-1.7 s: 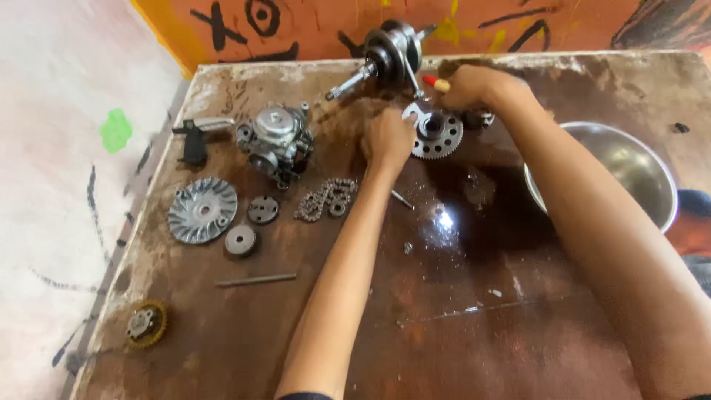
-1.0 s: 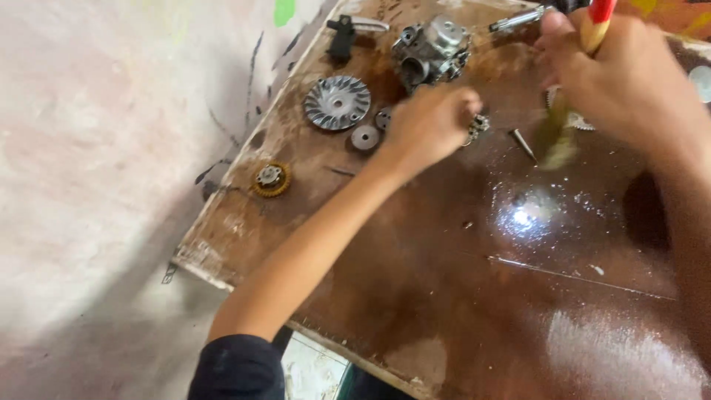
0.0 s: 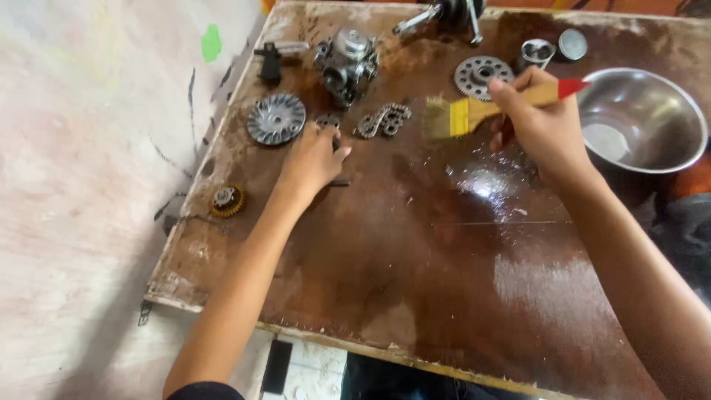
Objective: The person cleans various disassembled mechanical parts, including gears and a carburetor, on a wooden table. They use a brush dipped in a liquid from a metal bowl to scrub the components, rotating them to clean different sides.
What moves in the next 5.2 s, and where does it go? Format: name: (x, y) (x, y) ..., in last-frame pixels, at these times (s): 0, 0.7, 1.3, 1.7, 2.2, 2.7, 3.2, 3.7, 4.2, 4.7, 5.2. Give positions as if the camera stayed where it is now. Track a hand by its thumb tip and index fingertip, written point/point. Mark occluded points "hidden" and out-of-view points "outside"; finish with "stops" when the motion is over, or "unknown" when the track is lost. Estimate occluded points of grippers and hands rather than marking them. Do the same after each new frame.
wooden paintbrush with red tip: (494, 106) (677, 112) (530, 156) (499, 201) (505, 206) (513, 190) (518, 187) (522, 178) (525, 174) (511, 192) (489, 209)
small round steel gear: hidden (367, 140) (452, 155) (442, 156) (441, 153) (442, 159) (449, 166) (454, 154) (456, 147) (445, 146) (445, 157)
left hand: (346, 150)/(334, 137) (370, 112)/(371, 132) (443, 128)/(482, 137) (439, 131)/(476, 125) (439, 131)/(479, 125) (445, 136)/(477, 127) (452, 133)/(473, 128) (445, 123)/(469, 135) (432, 122)/(472, 133) (420, 123)/(464, 144) (434, 123)/(477, 125)
right hand: (497, 82)/(506, 99) (681, 92)/(684, 124) (540, 152)/(539, 168) (508, 192)/(519, 199) (506, 200)/(516, 207) (512, 191)/(519, 201) (522, 190)/(530, 202) (524, 188)/(526, 199) (535, 176)/(542, 190) (533, 179)/(540, 193) (501, 197)/(517, 206)

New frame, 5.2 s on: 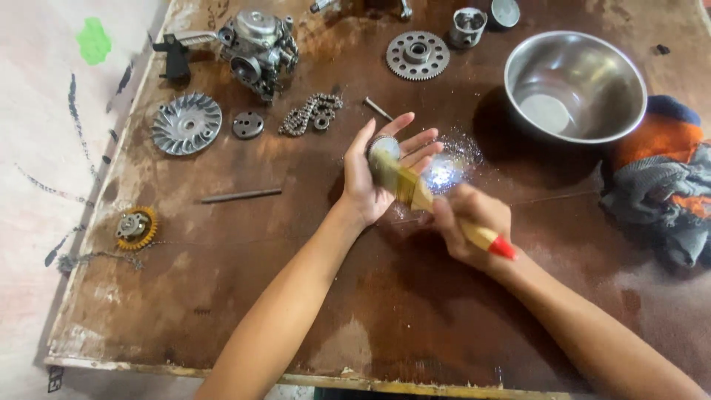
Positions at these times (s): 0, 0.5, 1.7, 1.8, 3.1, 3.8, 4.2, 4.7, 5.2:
wooden paintbrush with red tip: (435, 206) (434, 203) (457, 187) (466, 169) (437, 196) (436, 207) (461, 182) (433, 211) (433, 199)
left hand: (369, 116)/(415, 113) (371, 124)/(409, 115) (385, 128)/(407, 115) (381, 127)/(404, 115) (358, 122)/(390, 129) (355, 116)/(398, 104) (354, 116)/(416, 117) (366, 119)/(404, 107) (351, 119)/(399, 111)
right hand: (446, 190)/(464, 199) (436, 197)/(451, 203) (465, 184)/(473, 195) (473, 176)/(481, 187) (434, 198)/(442, 205) (454, 195)/(458, 204) (465, 188)/(469, 196) (445, 197)/(448, 206) (442, 196)/(448, 207)

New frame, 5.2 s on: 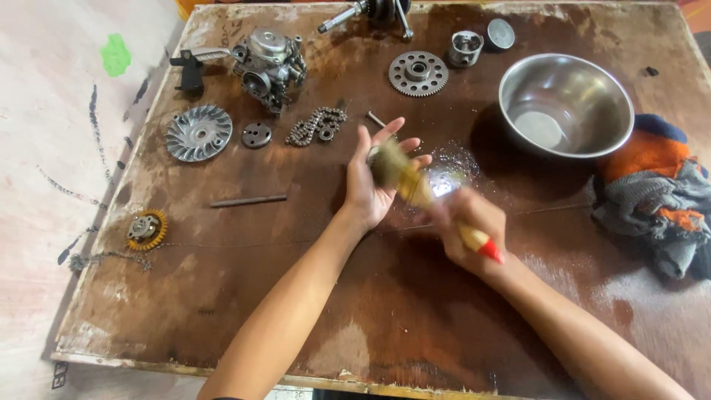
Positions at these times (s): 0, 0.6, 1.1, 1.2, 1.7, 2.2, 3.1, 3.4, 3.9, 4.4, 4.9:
wooden paintbrush with red tip: (431, 203) (452, 188) (453, 195) (436, 213) (649, 93) (496, 146) (443, 212) (446, 210) (444, 216) (446, 209) (462, 184)
small round steel gear: (380, 159) (375, 156) (383, 157) (386, 159) (410, 162) (395, 159) (380, 161) (380, 160) (384, 162) (387, 165) (394, 166)
left hand: (355, 128)/(400, 122) (342, 130)/(397, 128) (354, 130)/(397, 134) (358, 129)/(395, 137) (421, 139)/(414, 145) (375, 128)/(417, 132) (374, 135)/(404, 129) (374, 131)/(405, 125) (377, 131)/(411, 126) (380, 129)/(423, 128) (387, 136)/(414, 129)
right hand: (440, 201)/(445, 211) (456, 192)/(459, 203) (455, 192)/(465, 203) (444, 201)/(449, 206) (645, 71)/(652, 92) (505, 127)/(512, 156) (445, 205)/(454, 214) (451, 203)/(462, 216) (445, 211)/(457, 223) (447, 202)/(452, 217) (467, 182)/(465, 194)

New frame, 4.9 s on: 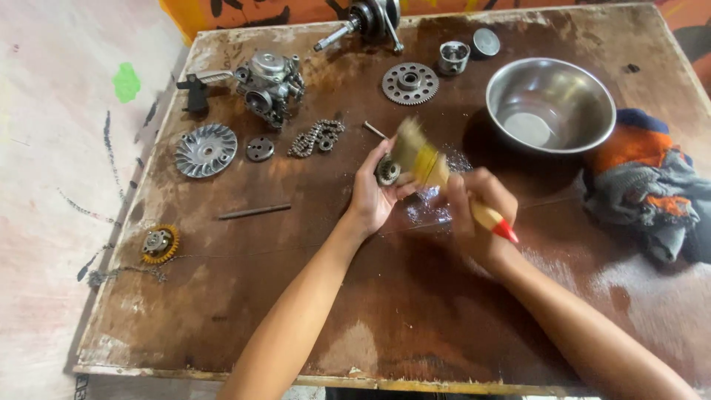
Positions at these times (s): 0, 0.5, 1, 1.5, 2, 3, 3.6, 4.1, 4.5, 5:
wooden paintbrush with red tip: (450, 182) (446, 187) (446, 183) (451, 187) (453, 189) (432, 218) (447, 189) (459, 176) (441, 207) (445, 194)
small round steel gear: (388, 170) (374, 161) (373, 161) (382, 166) (391, 164) (386, 152) (387, 160) stops
left hand: (380, 142)/(406, 135) (354, 137)/(390, 129) (358, 139)/(395, 133) (366, 140)/(395, 144) (376, 139)/(405, 137) (371, 132)/(397, 146) (380, 145)/(406, 141) (387, 144)/(402, 138) (382, 143)/(389, 136) (381, 144)/(395, 137)
right hand: (454, 180)/(453, 192) (444, 182)/(449, 195) (449, 180)/(452, 188) (453, 185)/(458, 203) (455, 188)/(461, 206) (432, 215)/(443, 226) (454, 183)/(461, 200) (462, 176)/(465, 184) (442, 199)/(446, 214) (450, 193)/(452, 202)

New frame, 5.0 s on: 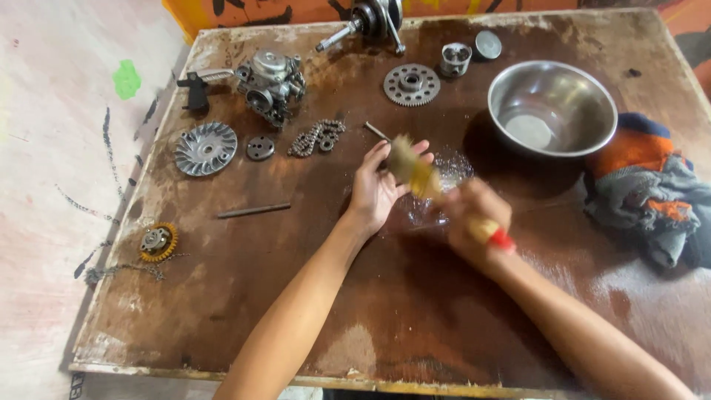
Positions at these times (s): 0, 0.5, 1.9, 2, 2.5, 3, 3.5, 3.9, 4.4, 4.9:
wooden paintbrush with red tip: (447, 196) (447, 190) (440, 204) (449, 187) (431, 207) (426, 216) (431, 214) (447, 186) (441, 188) (430, 210)
right hand: (451, 194)/(454, 203) (449, 186)/(450, 197) (448, 209)/(447, 221) (447, 188)/(453, 202) (434, 207)/(441, 217) (421, 213)/(432, 222) (424, 212)/(435, 219) (444, 185)/(449, 195) (438, 189)/(451, 204) (428, 207)/(443, 215)

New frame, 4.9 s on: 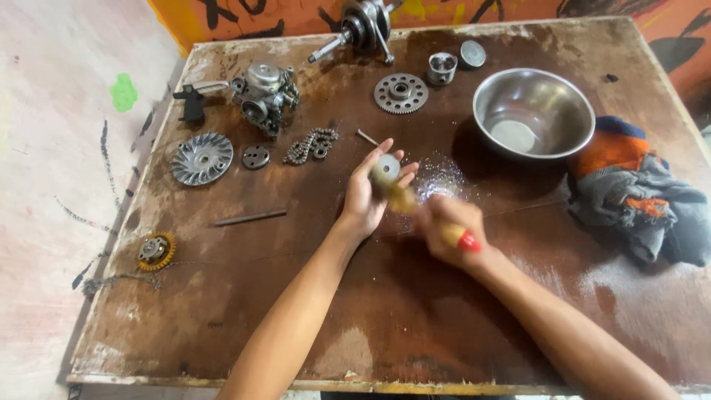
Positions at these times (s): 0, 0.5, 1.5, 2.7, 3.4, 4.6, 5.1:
wooden paintbrush with red tip: (422, 213) (419, 221) (608, 92) (456, 167) (455, 178) (451, 191) (446, 189)
left hand: (373, 152)/(390, 140) (368, 151)/(384, 143) (388, 155)/(391, 158) (384, 149)/(405, 139) (373, 147)/(394, 145) (385, 150)/(385, 150) (384, 148)/(388, 142)
right hand: (420, 210)/(435, 219) (413, 221)/(425, 232) (610, 70)/(618, 91) (458, 168)/(464, 184) (456, 179)/(460, 195) (444, 200)/(450, 215) (445, 188)/(452, 203)

